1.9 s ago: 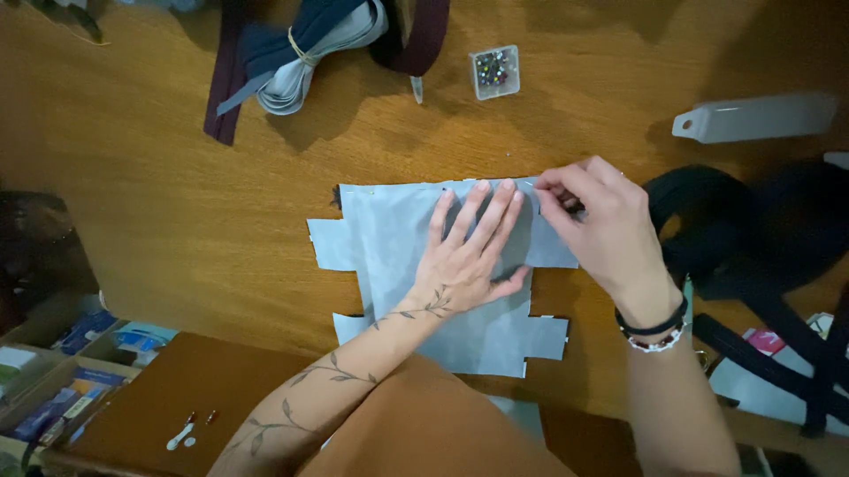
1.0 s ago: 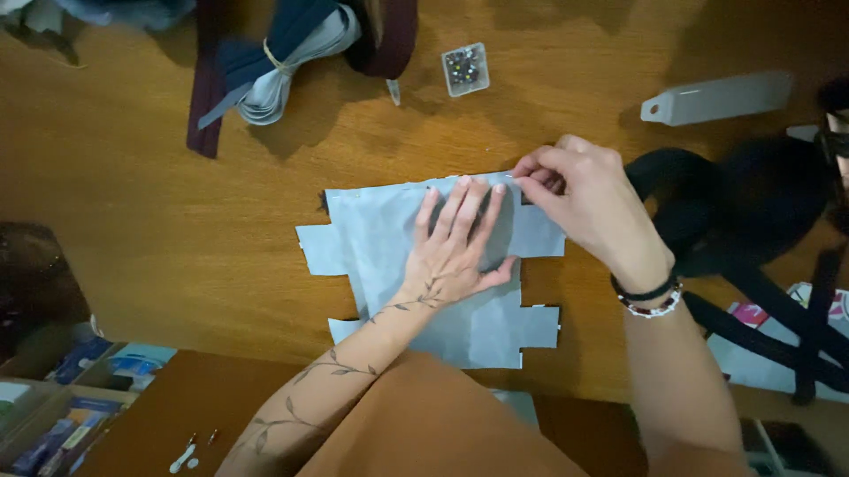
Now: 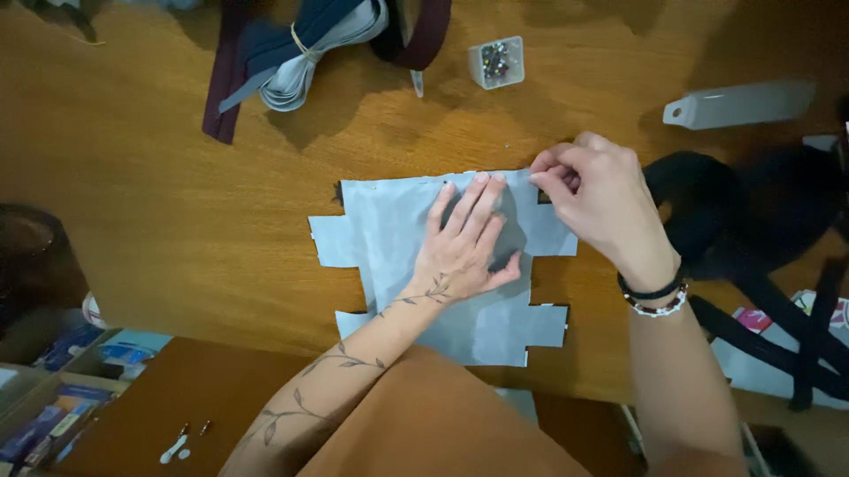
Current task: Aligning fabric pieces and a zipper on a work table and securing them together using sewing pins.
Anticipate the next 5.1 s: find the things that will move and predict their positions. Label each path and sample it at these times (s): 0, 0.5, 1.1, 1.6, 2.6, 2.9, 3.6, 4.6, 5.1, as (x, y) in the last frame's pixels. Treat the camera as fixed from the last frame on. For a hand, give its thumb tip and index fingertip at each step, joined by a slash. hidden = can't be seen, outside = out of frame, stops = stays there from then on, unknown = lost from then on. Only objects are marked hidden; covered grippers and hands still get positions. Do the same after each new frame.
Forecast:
light blue fabric panel with pinned zipper: (444, 266) (445, 266) (444, 267) (449, 268) (459, 290) (458, 303) (437, 296) (428, 300) (435, 300)
left hand: (518, 252)/(499, 221) (518, 250)/(499, 221) (518, 250)/(499, 227) (524, 255)/(522, 195) (542, 259)/(547, 192) (486, 262)/(484, 209) (443, 278)/(423, 213) (406, 294)/(390, 226) (439, 260)/(468, 231)
right hand: (542, 177)/(536, 174) (534, 176)/(530, 174) (520, 181)/(529, 167) (527, 194)/(522, 192) (542, 324)/(547, 318) (519, 290)/(522, 267) (450, 252)/(472, 215) (427, 248)/(460, 207) (393, 322)/(420, 291)

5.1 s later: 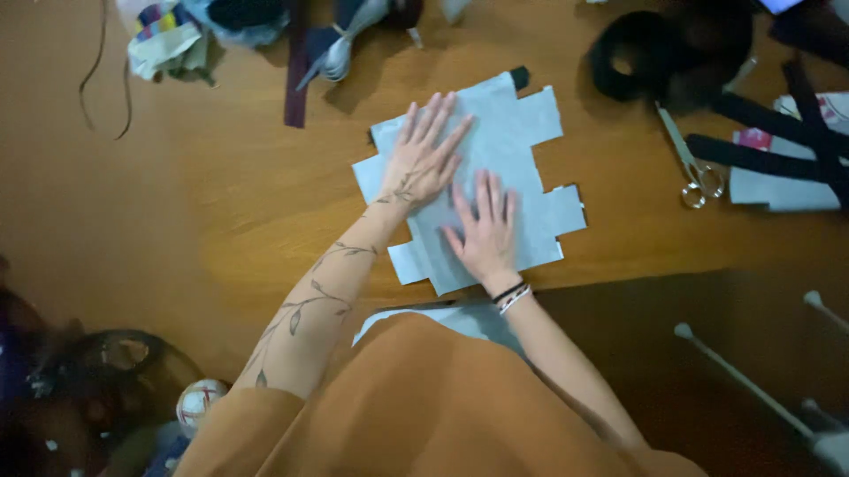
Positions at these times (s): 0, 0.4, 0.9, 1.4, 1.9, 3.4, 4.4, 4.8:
left hand: (461, 155)/(473, 117) (478, 170)/(477, 115) (481, 183)/(473, 117) (489, 185)/(478, 114) (500, 200)/(492, 132) (471, 239)/(484, 204) (468, 268)/(462, 214) (471, 276)/(492, 227)
right hand: (441, 223)/(454, 184) (462, 284)/(496, 236) (537, 261)/(560, 247) (557, 251)/(560, 255) (562, 248)/(562, 255) (462, 252)/(490, 199) (466, 155)/(476, 106) (467, 153)/(474, 105)

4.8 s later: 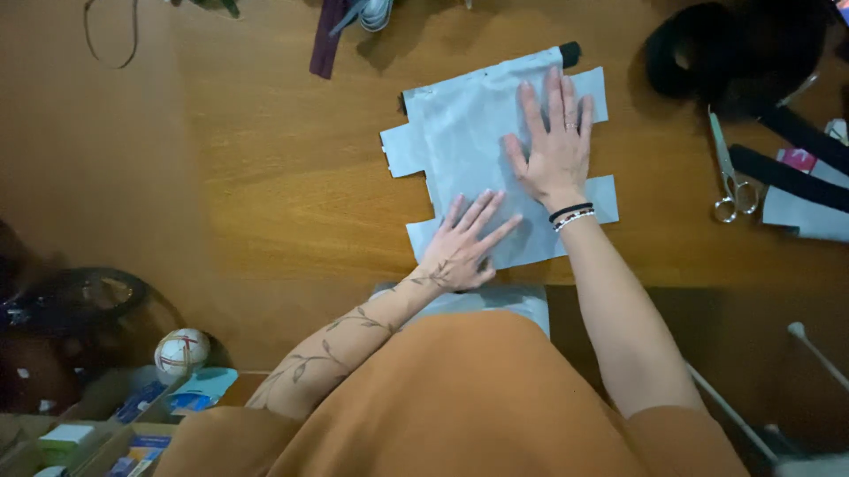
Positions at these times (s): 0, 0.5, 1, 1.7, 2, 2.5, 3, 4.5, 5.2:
light blue fabric panel with pinned zipper: (495, 164) (496, 165) (497, 169) (497, 162) (501, 160) (506, 154) (509, 147) (489, 139) (488, 133)
left hand: (488, 264)/(520, 216) (506, 275)/(521, 226) (507, 282)/(523, 231) (514, 221)/(502, 173) (514, 219)/(503, 179) (514, 188)/(511, 157) (544, 126)/(548, 86) (554, 130)/(529, 75) (555, 126)/(528, 71)
right hand: (507, 134)/(523, 83) (503, 137)/(524, 85) (505, 137)/(522, 90) (502, 137)/(522, 87) (492, 177)/(489, 142) (512, 165)/(509, 128) (548, 157)/(542, 123) (526, 54)/(519, 43) (517, 59)/(500, 40)

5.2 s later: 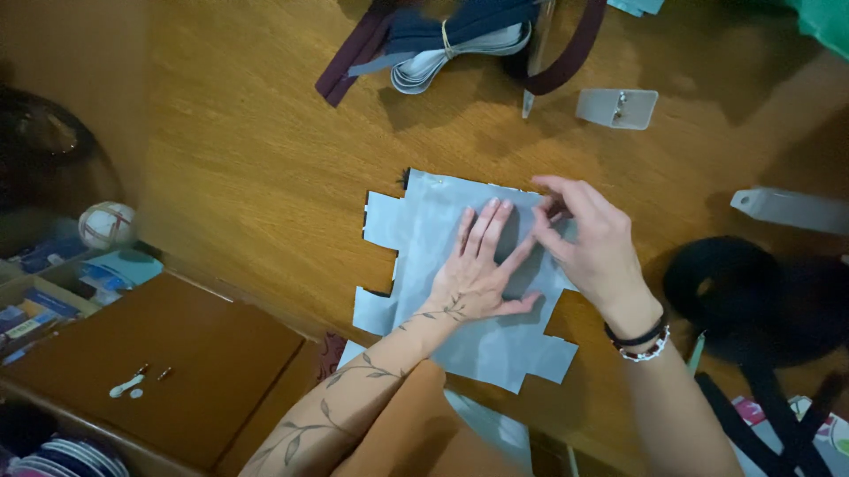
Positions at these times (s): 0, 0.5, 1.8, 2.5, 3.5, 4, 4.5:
light blue fabric panel with pinned zipper: (467, 280) (464, 275) (481, 283) (488, 286) (486, 280) (480, 280) (476, 289)
left hand: (542, 291)/(544, 229) (543, 293)/(534, 240) (488, 201)/(484, 202) (494, 200)/(505, 200) (498, 203)/(504, 205) (529, 267)/(549, 227) (513, 270)/(534, 234)
right hand: (539, 212)/(530, 187) (527, 209)/(526, 203) (523, 209)/(524, 208) (522, 200)/(517, 203) (620, 205)/(628, 203) (580, 209)/(583, 206) (608, 324)/(604, 315)

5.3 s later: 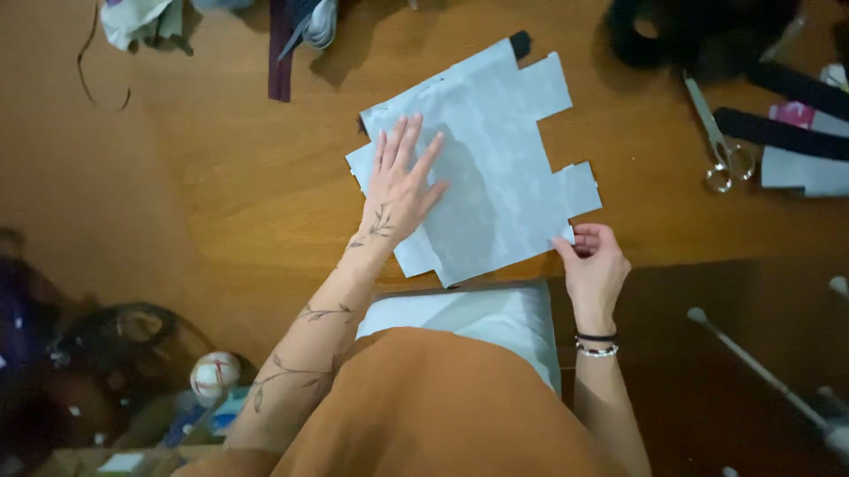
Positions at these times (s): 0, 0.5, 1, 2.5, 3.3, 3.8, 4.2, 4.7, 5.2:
light blue fabric panel with pinned zipper: (471, 166) (474, 165) (473, 163) (468, 166) (467, 170) (471, 171) (472, 168) (475, 159) (466, 144)
left hand: (445, 180)/(442, 136) (505, 228)/(511, 192) (498, 253)/(512, 213) (503, 264)/(502, 207) (444, 283)/(442, 232) (530, 188)/(536, 158) (528, 146)/(519, 84) (529, 142)/(524, 78) (522, 131)/(517, 70)
right hand: (556, 241)/(578, 230) (563, 238)/(573, 233) (564, 239)/(574, 232) (511, 216)/(533, 172) (512, 217)/(532, 173) (516, 219)/(533, 176) (515, 217)/(536, 174) (619, 163)/(647, 138) (577, 78)/(579, 74)

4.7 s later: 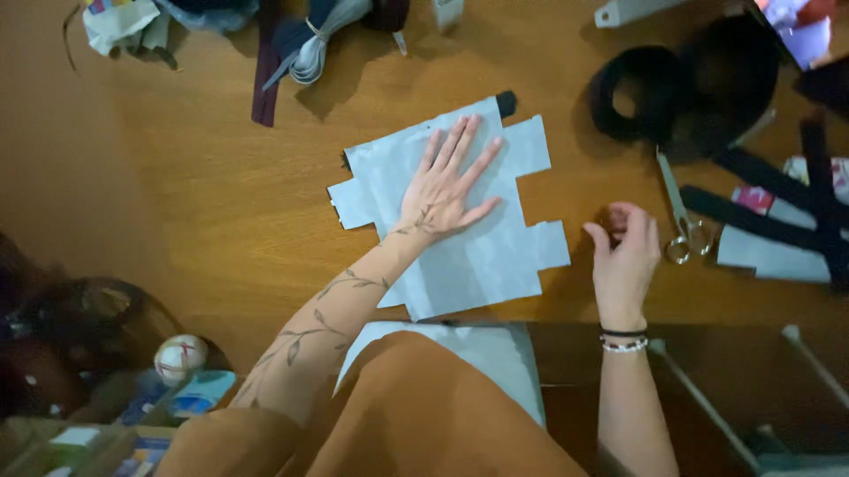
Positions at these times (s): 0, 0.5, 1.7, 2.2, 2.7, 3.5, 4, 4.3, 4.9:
light blue fabric panel with pinned zipper: (448, 212) (441, 198) (436, 177) (434, 175) (435, 175) (435, 177) (434, 179) (432, 175) (432, 172)
left hand: (503, 199)/(503, 140) (497, 189)/(498, 131) (495, 188)/(497, 134) (492, 180)/(495, 126) (491, 177)/(496, 125) (495, 185)/(495, 129) (496, 189)/(494, 131) (492, 179)/(495, 125) (492, 175)/(494, 121)
right hand: (587, 225)/(615, 207) (553, 148)/(555, 144) (499, 86)/(499, 86) (499, 82)/(501, 80) (503, 83)/(502, 81) (497, 93)/(494, 86) stops

